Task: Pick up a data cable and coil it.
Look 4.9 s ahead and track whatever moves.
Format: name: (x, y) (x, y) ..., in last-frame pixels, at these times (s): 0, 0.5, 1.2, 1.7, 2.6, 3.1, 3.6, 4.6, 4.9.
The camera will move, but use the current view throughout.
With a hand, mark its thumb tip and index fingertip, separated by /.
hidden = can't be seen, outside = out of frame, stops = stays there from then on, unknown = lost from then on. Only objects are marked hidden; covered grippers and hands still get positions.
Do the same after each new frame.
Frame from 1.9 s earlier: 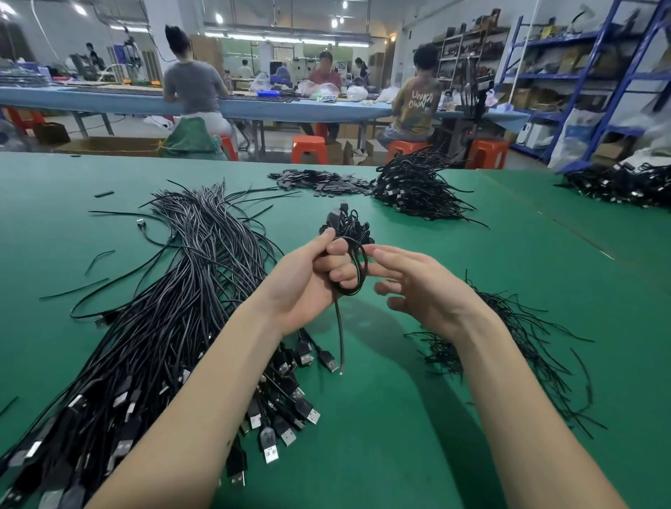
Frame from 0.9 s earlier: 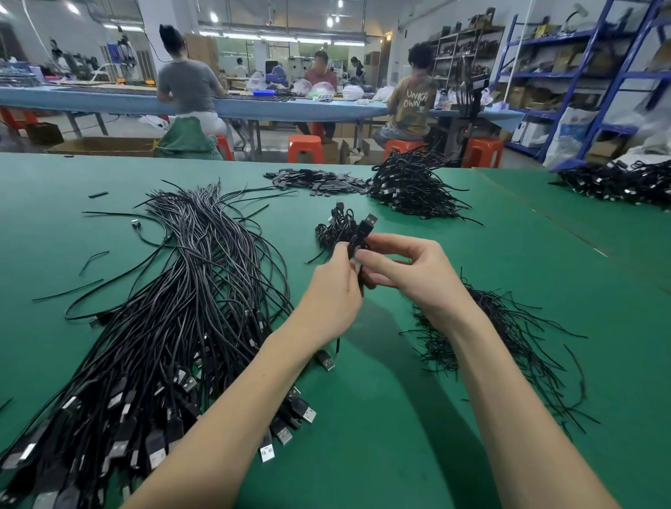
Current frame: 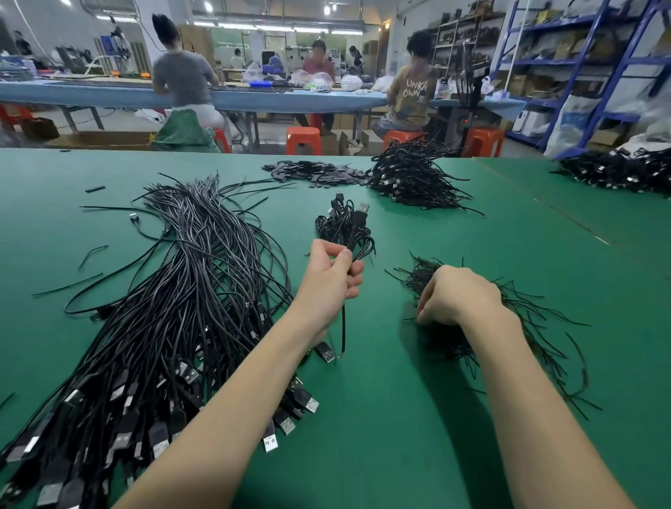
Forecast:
black USB data cable: (353, 247) (350, 245) (372, 267) (370, 267) (347, 247) (394, 294) (369, 278) (355, 258) (349, 263)
black twist tie: hidden (394, 276) (371, 262) (369, 262) (362, 256) (383, 279) (368, 264) (366, 246) (357, 255)
left hand: (345, 253)/(344, 255) (342, 252)/(342, 255) (364, 258)/(359, 265) (377, 264)/(363, 269) (347, 244)/(340, 252) (382, 295)/(369, 296) (366, 277)/(359, 277) (363, 256)/(361, 249) (355, 254)/(359, 263)
right hand: (424, 319)/(423, 304) (397, 282)/(405, 281) (371, 253)/(368, 251) (369, 252)/(369, 247) (362, 260)/(361, 269) (387, 298)/(389, 293) (369, 264)/(373, 270) (369, 249)/(372, 252) (358, 255)/(362, 256)

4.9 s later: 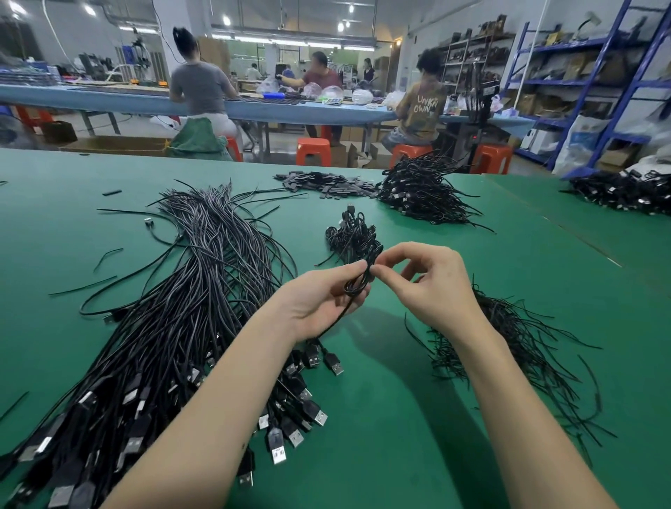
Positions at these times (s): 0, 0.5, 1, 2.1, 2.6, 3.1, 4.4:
black USB data cable: (362, 276) (381, 244) (358, 252) (353, 255) (352, 255) (350, 257) (351, 240)
black twist tie: (370, 269) (381, 254) (367, 249) (364, 254) (361, 256) (360, 261) hidden
left hand: (368, 267)/(372, 277) (375, 254)/(374, 239) (361, 247)/(358, 238) (356, 253)/(354, 243) (350, 250)/(351, 242) (352, 254)/(352, 245) (340, 230)/(340, 232)
right hand: (371, 269)/(375, 270) (377, 258)/(377, 261) (376, 252)/(372, 252) (368, 251)/(365, 259) (367, 257)/(365, 259) (360, 265)/(369, 258) (339, 297)/(331, 311)

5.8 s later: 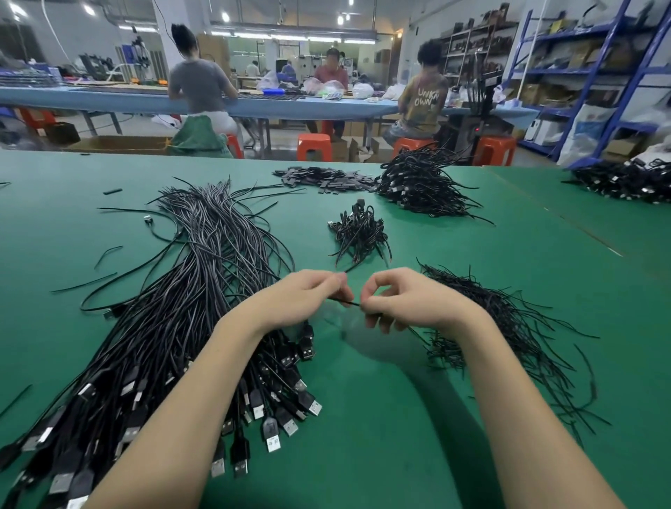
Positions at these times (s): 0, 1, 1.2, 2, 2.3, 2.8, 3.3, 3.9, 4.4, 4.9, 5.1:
black USB data cable: (351, 303) (355, 294) (370, 302) (364, 278) (327, 269) (347, 270) (312, 252) (354, 282) (329, 259) (349, 265) (351, 269)
left hand: (343, 275)/(351, 303) (313, 227)/(331, 223) (306, 222)/(321, 216) (331, 229)/(362, 238) (309, 213)/(344, 211) (341, 238)/(368, 257) (302, 208)/(327, 197) (360, 261)/(380, 281) (318, 228)/(343, 234) (332, 234)/(326, 250) (336, 235)/(342, 254)
right hand: (363, 304)/(361, 305) (365, 300)/(351, 317) (373, 332)/(368, 341) (357, 273)/(353, 270) (366, 320)/(362, 302) (358, 268)/(353, 267) (355, 316)/(356, 301) (385, 248)/(380, 237) (347, 298)/(339, 305) (357, 251)/(350, 255) (357, 258)/(355, 262)

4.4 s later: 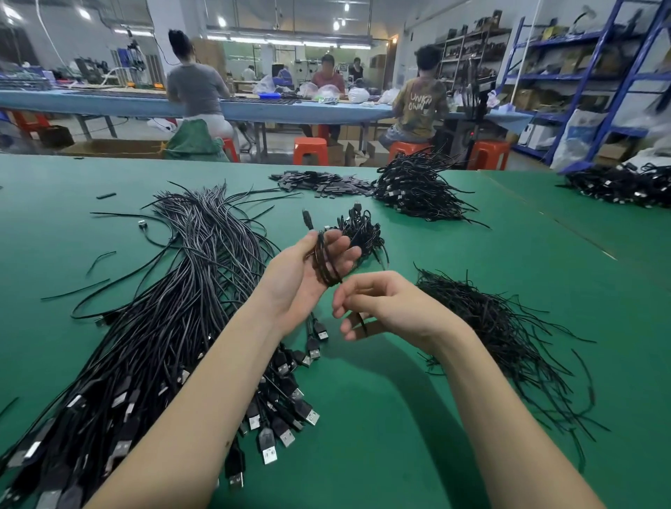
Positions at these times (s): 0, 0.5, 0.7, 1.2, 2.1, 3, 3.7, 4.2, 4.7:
black USB data cable: (326, 264) (346, 271) (348, 274) (354, 263) (351, 261) (358, 260) (348, 260) (368, 278) (359, 283)
black twist tie: hidden hidden hidden hidden (383, 267) (354, 263) (363, 262) (373, 275) (366, 265)
left hand: (314, 233)/(339, 239) (329, 240)/(323, 255) (332, 240)/(339, 260) (351, 265)/(357, 256) (338, 260)/(338, 267) (353, 262)/(352, 272) (339, 252)/(340, 264) (370, 272)/(361, 279) (368, 269)/(364, 268)
right hand: (344, 304)/(336, 311) (354, 257)/(347, 260) (354, 264)/(352, 267) (358, 255)/(357, 252) (388, 276)/(400, 293) (360, 261)/(361, 266) (369, 265)/(369, 261) (381, 278)/(378, 255) (370, 260)/(372, 247)

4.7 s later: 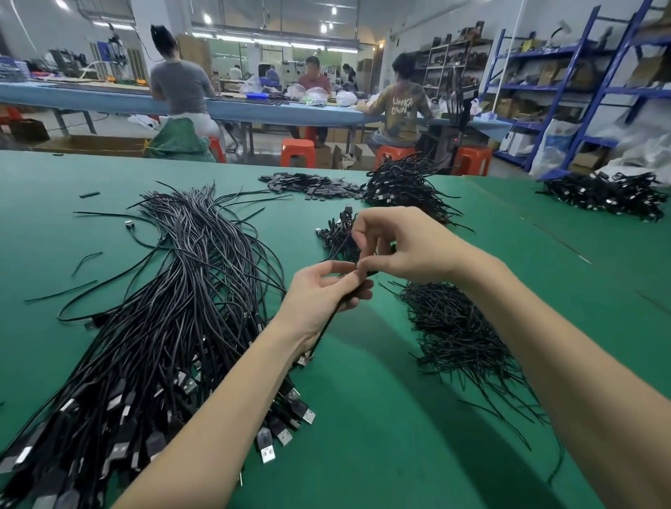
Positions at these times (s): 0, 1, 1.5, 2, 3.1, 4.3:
black USB data cable: (354, 285) (348, 272) (363, 262) (345, 260) stops
left hand: (362, 272)/(359, 270) (352, 257)/(354, 262) (360, 277)/(343, 270) (348, 255)/(331, 255) (348, 254)/(333, 259) (352, 261)/(337, 264)
right hand: (365, 263)/(367, 251) (363, 258)/(362, 254) (365, 277)/(361, 269) (379, 261)/(368, 241) (358, 266)/(356, 253) (357, 272)/(364, 266)

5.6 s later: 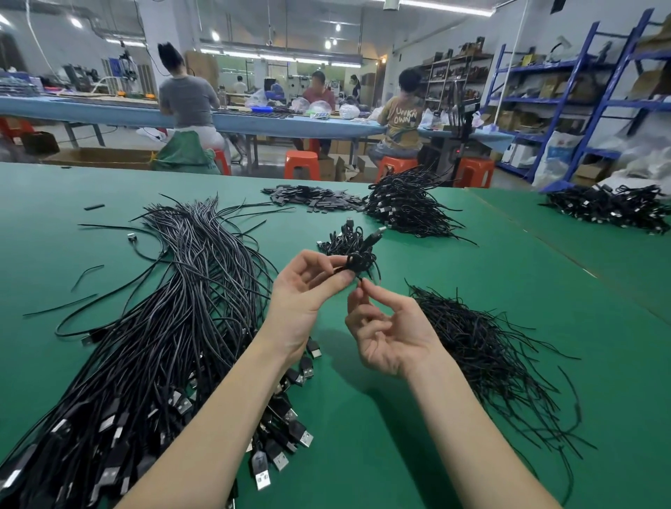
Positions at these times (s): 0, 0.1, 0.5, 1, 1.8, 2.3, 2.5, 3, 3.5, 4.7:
black USB data cable: (356, 264) (356, 259) (347, 237) (340, 246) hidden hidden hidden hidden hidden hidden
black USB data cable: hidden hidden hidden hidden (311, 345) (360, 307) (371, 313) (327, 305) (370, 326) (370, 301)
left hand: (349, 278)/(329, 272) (348, 268)/(327, 266) (347, 231)/(342, 226) (344, 247)/(336, 235) (323, 279)/(331, 282) (369, 306)/(364, 336) (382, 282)/(381, 320) (313, 230)/(319, 241) (275, 214)/(282, 219) (346, 254)/(374, 283)
right hand: (361, 284)/(359, 290) (355, 280)/(351, 288) (365, 295)/(357, 301) (366, 293)/(357, 298) (308, 346)/(316, 338) (375, 296)/(373, 305) (403, 251)/(372, 272) (344, 328)/(332, 332) (374, 332)/(362, 343) (363, 260)/(367, 261)

